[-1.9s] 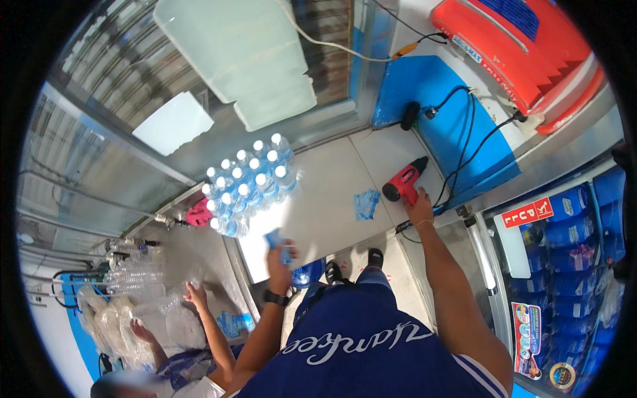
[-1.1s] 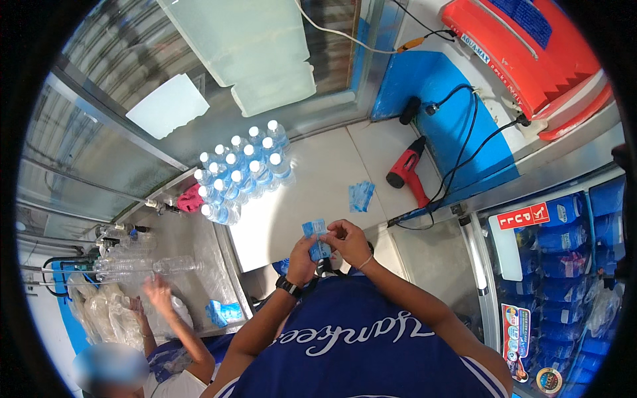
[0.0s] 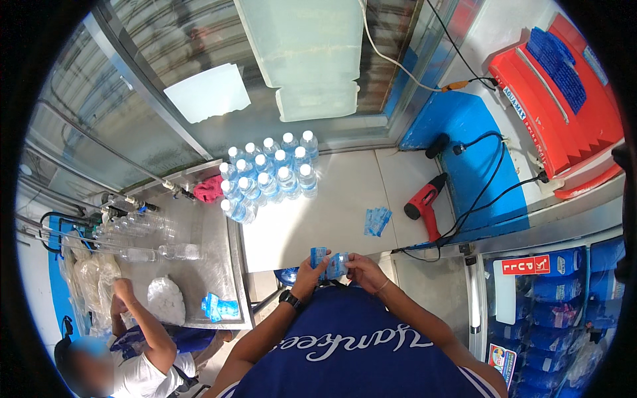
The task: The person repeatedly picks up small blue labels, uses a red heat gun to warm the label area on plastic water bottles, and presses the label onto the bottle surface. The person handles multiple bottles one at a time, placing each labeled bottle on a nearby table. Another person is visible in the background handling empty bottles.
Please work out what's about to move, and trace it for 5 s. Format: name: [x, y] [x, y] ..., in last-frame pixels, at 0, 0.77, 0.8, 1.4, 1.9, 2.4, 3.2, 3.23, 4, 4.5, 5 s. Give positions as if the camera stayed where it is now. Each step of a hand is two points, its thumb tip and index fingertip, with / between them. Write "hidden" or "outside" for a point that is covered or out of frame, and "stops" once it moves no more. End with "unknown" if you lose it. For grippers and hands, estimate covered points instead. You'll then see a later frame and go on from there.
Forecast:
red heat gun: [425, 201] [425, 201] [425, 201] [425, 201] [425, 201] [425, 201] [425, 201] [425, 201] [422, 203] [406, 252] [403, 252]
blue sleeve label: [337, 265] [364, 259] [365, 259] [370, 252] [377, 258] [331, 238] hidden hidden hidden [327, 230] [326, 232]
blue sleeve label stack: [318, 258] [304, 264] [304, 264] [222, 253] [191, 227] [307, 243] [287, 251] [287, 251] [324, 228] [311, 225] [309, 227]
white-capped clear water bottle: hidden hidden hidden [201, 213] [198, 221] [316, 243] [330, 234] [327, 234] [322, 228] stops
left hand: [328, 258]/[328, 252] [318, 267]/[312, 260] [317, 267]/[311, 259] [234, 240]/[218, 245] [208, 218]/[194, 217] [324, 247]/[311, 231] [302, 255]/[290, 242] [302, 256]/[290, 243] [329, 235]/[330, 222] [315, 231]/[321, 218] [311, 234]/[317, 220]
right hand: [346, 261]/[343, 261] [369, 257]/[368, 258] [369, 256]/[368, 256] [371, 250]/[371, 250] [381, 257]/[381, 257] [335, 251]/[338, 245] [332, 246]/[348, 216] [336, 248]/[353, 219] [421, 222]/[428, 214] [402, 284]/[386, 279] [396, 283]/[381, 277]

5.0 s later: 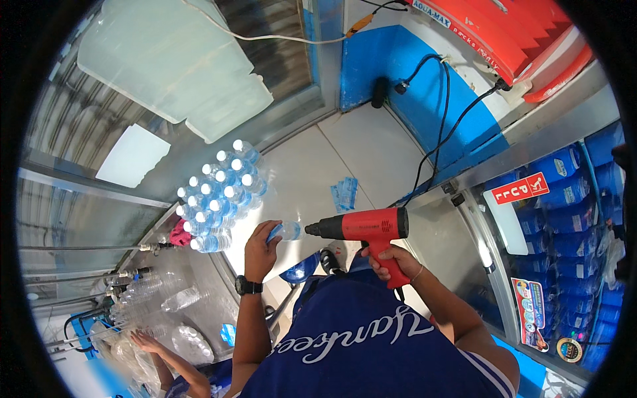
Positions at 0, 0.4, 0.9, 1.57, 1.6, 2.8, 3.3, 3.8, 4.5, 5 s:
red heat gun: [368, 227] [368, 227] [360, 228] [375, 225] [378, 221] [387, 156] stops
blue sleeve label: [292, 231] [292, 225] [280, 224] hidden hidden [222, 236] stops
blue sleeve label: hidden hidden hidden hidden hidden hidden hidden [321, 244] [335, 238] [333, 236]
blue sleeve label stack: [275, 232] [280, 227] [273, 222] [218, 234] [216, 234] [294, 243] [310, 246] [303, 249] [274, 265] [258, 293]
white-capped clear water bottle: [288, 231] [288, 225] [278, 223] [227, 236] [226, 235] [218, 236] stops
left hand: [279, 238]/[279, 222] [287, 232]/[282, 220] [290, 224]/[272, 220] [225, 235]/[212, 228] [223, 235]/[211, 227] [311, 245]/[307, 240] [306, 248]/[311, 238] [305, 248]/[310, 236] [288, 261]/[284, 256] [267, 281]/[258, 284]
right hand: [381, 255]/[365, 254] [383, 255]/[367, 253] [375, 255]/[360, 255] [380, 251]/[381, 237] [381, 245]/[382, 232] [310, 239]/[312, 238] [316, 242]/[320, 235] [334, 234]/[330, 234] [343, 233]/[342, 232] [337, 233]/[338, 232]

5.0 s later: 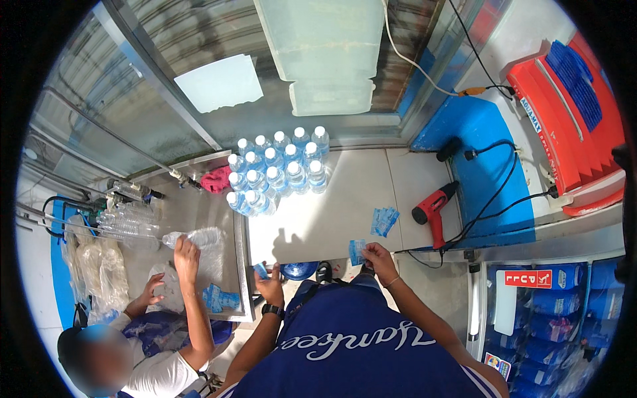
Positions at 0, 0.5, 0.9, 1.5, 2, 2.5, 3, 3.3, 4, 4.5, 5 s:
red heat gun: [434, 206] [434, 206] [434, 206] [434, 206] [434, 206] [432, 206] [422, 246] [397, 265] [386, 265] stops
blue sleeve label: [357, 252] [364, 243] [366, 242] [320, 230] [320, 231] [321, 231] [322, 232] [320, 232] [318, 225] [315, 227] [298, 208]
blue sleeve label stack: [261, 271] [201, 226] [232, 256] [260, 257] [284, 257] [303, 235] [304, 229] [302, 227] [304, 216] [303, 218] [287, 206]
white-capped clear water bottle: [193, 239] [206, 216] [232, 247] [315, 232] [316, 232] [316, 232] [323, 232] [321, 231] [317, 224] [314, 225] [297, 207]
left hand: [276, 264]/[265, 262] [220, 215]/[199, 218] [246, 242]/[232, 238] [331, 238]/[316, 220] [301, 260]/[284, 243] [313, 240]/[310, 221] [307, 233]/[315, 219] [303, 231]/[312, 217] [321, 227]/[306, 217] [314, 231]/[308, 215] [299, 211]/[287, 198]
right hand: [362, 250]/[363, 250] [367, 246]/[368, 244] [367, 250]/[368, 247] [324, 237]/[324, 231] [332, 246]/[344, 218] [426, 224]/[439, 214] [408, 270]/[406, 259] [382, 286]/[377, 280] [375, 287]/[370, 281] [373, 286]/[370, 278] [376, 282]/[380, 271]

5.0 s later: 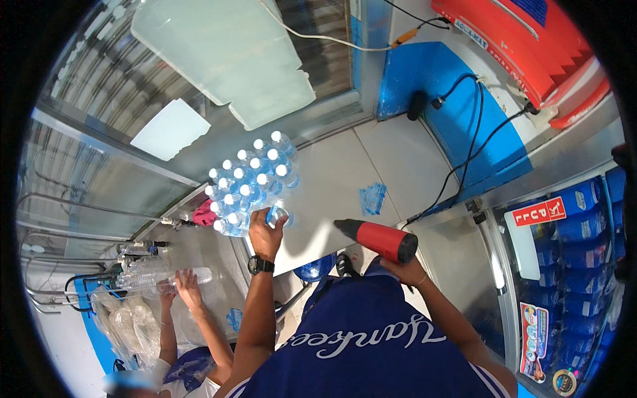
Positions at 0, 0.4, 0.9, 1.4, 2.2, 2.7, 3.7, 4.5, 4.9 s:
red heat gun: [382, 240] [406, 196] [420, 170] stops
blue sleeve label: [282, 215] [276, 214] [268, 214] [261, 213] stops
blue sleeve label stack: [272, 216] [265, 217] [256, 218] [323, 237] [338, 240] [358, 229] [364, 231] [367, 234] [370, 234]
white-capped clear water bottle: [280, 214] [262, 210] stops
left hand: [284, 217]/[269, 209] [262, 209]/[247, 203] [269, 215]/[255, 207] [328, 237]/[324, 224] [327, 242]/[330, 243] [312, 255]/[314, 254] [283, 273]/[282, 274] [269, 280]/[253, 295] [223, 286]/[213, 293]
right hand: [382, 263]/[384, 250] [410, 219]/[415, 205] [423, 191]/[434, 176] [327, 233]/[330, 227] [347, 235]/[345, 237] [365, 228]/[365, 228] [367, 233]/[367, 232] [370, 234]/[372, 233] [372, 235]/[373, 232]

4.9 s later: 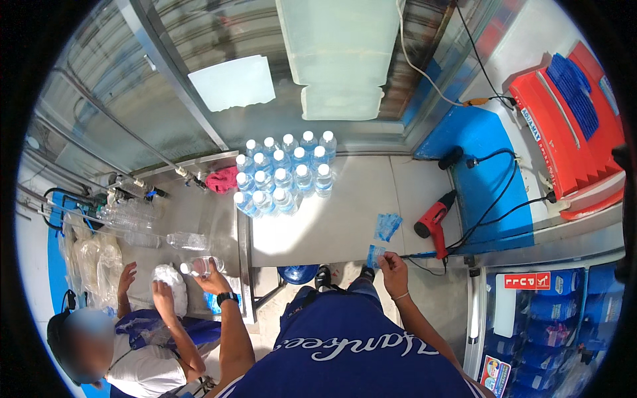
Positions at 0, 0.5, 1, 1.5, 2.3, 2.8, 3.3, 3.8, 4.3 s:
red heat gun: [434, 217] [434, 217] [434, 217] [434, 217] [427, 264] [403, 276] [399, 276] [395, 276] [412, 251]
blue sleeve label stack: [376, 257] [341, 236] [337, 242] [335, 242] [330, 241] [334, 241] [333, 236] [324, 226] [307, 201]
white-capped clear water bottle: [202, 267] [327, 240] [337, 240] [334, 240] [327, 240] [331, 239] [330, 234] [321, 223] [306, 199]
left hand: [212, 258]/[198, 262] [336, 249]/[323, 233] [337, 251]/[328, 225] [323, 256]/[315, 229] [315, 241]/[327, 230] [319, 242]/[332, 231] [334, 233]/[325, 223] [316, 226]/[317, 212] [315, 214]/[308, 195]
right hand: [379, 258]/[379, 256] [347, 248]/[349, 241] [333, 246]/[344, 223] [413, 243]/[432, 226] [411, 281]/[409, 279] [386, 292]/[379, 289] [384, 292]/[379, 291] [383, 291]/[377, 291] [401, 269]/[408, 258]

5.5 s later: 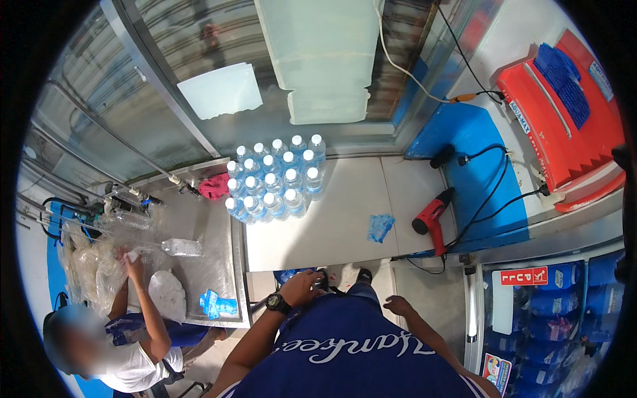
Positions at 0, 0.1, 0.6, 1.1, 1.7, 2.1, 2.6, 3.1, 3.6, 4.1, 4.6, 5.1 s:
blue sleeve label: hidden hidden hidden hidden hidden hidden hidden hidden hidden hidden [383, 227] [357, 262]
white-capped clear water bottle: hidden hidden hidden hidden hidden hidden [204, 276] [204, 269] [236, 265] [310, 236] [317, 227] [317, 227]
left hand: [322, 293]/[322, 276] [323, 291]/[324, 275] [323, 291]/[325, 276] [325, 295]/[326, 280] [350, 318]/[351, 303] [358, 322]/[359, 308] [359, 317]/[358, 302] [221, 260]/[199, 275] [247, 263]/[224, 255] [321, 243]/[305, 222] [343, 271]/[332, 260] [353, 260]/[348, 248]
right hand: [383, 304]/[386, 300] [392, 305]/[397, 301] [382, 297]/[385, 293] [384, 296]/[388, 290] [396, 316]/[398, 311] [402, 312]/[404, 308] [404, 305]/[406, 300] [408, 295]/[409, 289] [415, 249]/[418, 241] [384, 228]/[381, 218] [379, 237]/[379, 229] [360, 261]/[358, 253]

